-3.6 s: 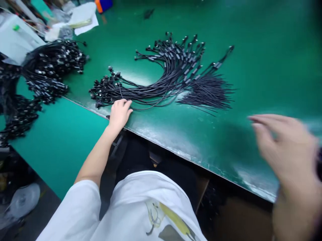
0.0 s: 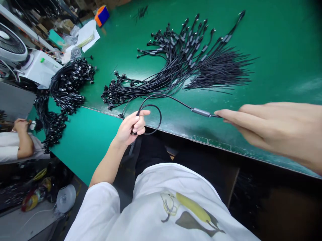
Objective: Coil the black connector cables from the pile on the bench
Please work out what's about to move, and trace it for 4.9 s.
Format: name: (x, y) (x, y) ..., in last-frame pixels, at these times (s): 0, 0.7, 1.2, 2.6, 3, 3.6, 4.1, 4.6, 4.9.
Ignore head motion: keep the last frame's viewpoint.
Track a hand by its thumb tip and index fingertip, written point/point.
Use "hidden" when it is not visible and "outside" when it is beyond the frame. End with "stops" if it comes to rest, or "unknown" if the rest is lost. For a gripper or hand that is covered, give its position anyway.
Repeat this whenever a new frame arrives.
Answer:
black connector cable: (162, 100) (176, 121) (175, 114) (187, 137) (191, 135) (169, 119) (181, 124) (182, 128) (181, 129)
left hand: (142, 117)/(148, 113) (177, 128)/(177, 132) (168, 119)/(173, 128) (186, 126)/(196, 146) (191, 132)/(194, 148) (172, 119)/(177, 124) (187, 127)/(187, 135) (188, 137)/(187, 139) (188, 138)/(187, 137)
right hand: (233, 117)/(221, 115) (180, 124)/(184, 126) (193, 107)/(188, 120) (202, 96)/(189, 114) (205, 92)/(194, 111) (169, 139)/(164, 124) (180, 116)/(178, 119) (188, 115)/(182, 107) (191, 118)/(182, 104)

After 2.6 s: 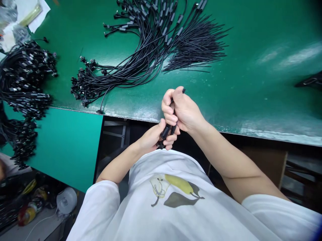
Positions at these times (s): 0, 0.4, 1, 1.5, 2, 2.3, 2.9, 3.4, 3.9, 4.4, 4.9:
black connector cable: (168, 127) (172, 124) (149, 109) (162, 113) (163, 116) (163, 117) (166, 117) (167, 121) (168, 130) (171, 130) (168, 135)
left hand: (166, 115)/(178, 133) (171, 121)/(176, 135) (153, 108)/(158, 112) (167, 115)/(169, 123) (170, 125)/(170, 127) (170, 126)/(170, 125) (168, 127)/(164, 130) (171, 128)/(170, 120) (170, 136)/(175, 129) (180, 134)/(177, 136) (177, 127)/(180, 139)
right hand: (178, 79)/(168, 101) (181, 74)/(173, 97) (152, 131)/(145, 115) (160, 105)/(159, 107) (167, 102)/(161, 93) (171, 104)/(161, 90) (174, 102)/(158, 87) (167, 109)/(156, 105) (174, 134)/(166, 119) (175, 126)/(180, 128) (177, 128)/(181, 127)

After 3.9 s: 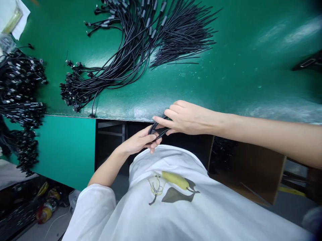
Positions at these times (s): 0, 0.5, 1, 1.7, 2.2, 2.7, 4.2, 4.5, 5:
black connector cable: (158, 130) (161, 129) (158, 135) (147, 104) (152, 111) (152, 114) (147, 113) (152, 112) (154, 123)
black twist tie: (186, 63) (186, 63) (186, 63) (184, 64) (176, 93) hidden hidden hidden hidden
left hand: (158, 136)/(164, 128) (169, 133)/(168, 134) (164, 127)/(170, 138) (148, 106)/(151, 114) (152, 114)/(156, 106) (155, 120)/(156, 122) (142, 115)/(146, 112) (150, 124)/(158, 127) (147, 129)/(151, 134)
right hand: (164, 133)/(156, 119) (164, 126)/(170, 126) (166, 128)/(171, 125) (192, 74)/(195, 75) (177, 95)/(179, 94) (153, 127)/(147, 122) (148, 115)/(153, 122) (153, 118)/(159, 125) (155, 116)/(164, 124)

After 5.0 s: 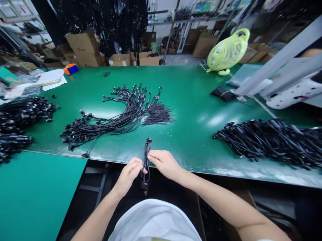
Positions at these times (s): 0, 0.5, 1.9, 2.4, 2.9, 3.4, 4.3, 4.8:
black connector cable: (146, 163) (144, 158) (137, 152) (150, 162) (151, 163) (153, 156) (165, 144) (160, 150)
black twist tie: hidden hidden hidden hidden (150, 163) hidden hidden (159, 149)
left hand: (142, 167)/(144, 174) (143, 162)/(140, 156) (138, 153)/(137, 146) (139, 165)/(137, 166) (140, 168)/(137, 168) (144, 151)/(145, 151) (153, 149)/(153, 141) (152, 143)/(154, 145)
right hand: (147, 157)/(154, 164) (143, 158)/(146, 163) (146, 157)/(142, 153) (157, 158)/(154, 159) (160, 155)/(158, 158) (157, 157)/(155, 154) (169, 148)/(167, 144) (162, 153)/(161, 151)

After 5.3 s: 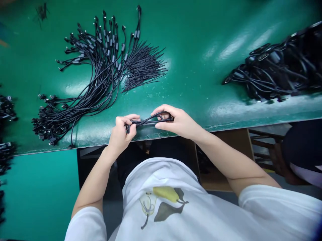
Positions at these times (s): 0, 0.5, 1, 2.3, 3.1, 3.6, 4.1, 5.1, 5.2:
black connector cable: (147, 121) (153, 125) (153, 127) (140, 125) (146, 128) (131, 122) (138, 121) stops
black twist tie: (142, 123) (148, 130) (149, 132) hidden hidden (140, 124) (141, 125) stops
left hand: (135, 124)/(129, 123) (149, 133)/(158, 130) (154, 140)/(157, 134) (138, 141)/(137, 123) (135, 142)/(140, 126) (132, 130)/(138, 124) (135, 133)/(137, 122) (133, 131)/(137, 121) (135, 130)/(140, 123)
right hand: (155, 127)/(153, 117) (156, 128)/(152, 117) (156, 122)/(158, 116) (136, 137)/(142, 137) (137, 142)/(137, 137) (143, 126)/(140, 124) (143, 125)/(146, 128) (137, 130)/(140, 128) (139, 128)/(141, 128)

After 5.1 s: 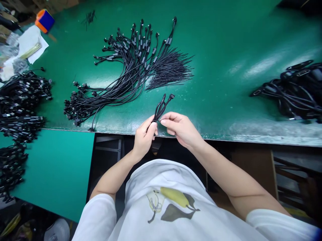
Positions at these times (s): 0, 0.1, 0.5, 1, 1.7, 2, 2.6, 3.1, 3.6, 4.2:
black connector cable: (159, 113) (160, 113) (161, 118) (160, 112) (161, 113) (121, 125) (142, 136) (158, 156) (145, 169) (150, 158)
black twist tie: (158, 120) (160, 121) (161, 123) (159, 126) (171, 93) stops
left hand: (155, 122)/(159, 115) (157, 121)/(162, 117) (157, 124)/(164, 127) (158, 118)/(163, 117) (156, 123)/(161, 115) (119, 116)/(127, 113) (149, 153)/(149, 134) (120, 157)/(129, 153) (140, 188)/(135, 187) (140, 162)/(149, 163)
right hand: (160, 121)/(160, 121) (161, 121)/(162, 122) (164, 123)/(161, 124) (159, 127)/(163, 132) (157, 121)/(156, 116) (169, 113)/(170, 119) (148, 141)/(150, 141) (225, 111)/(234, 118) (148, 167)/(144, 153) (156, 146)/(156, 147)

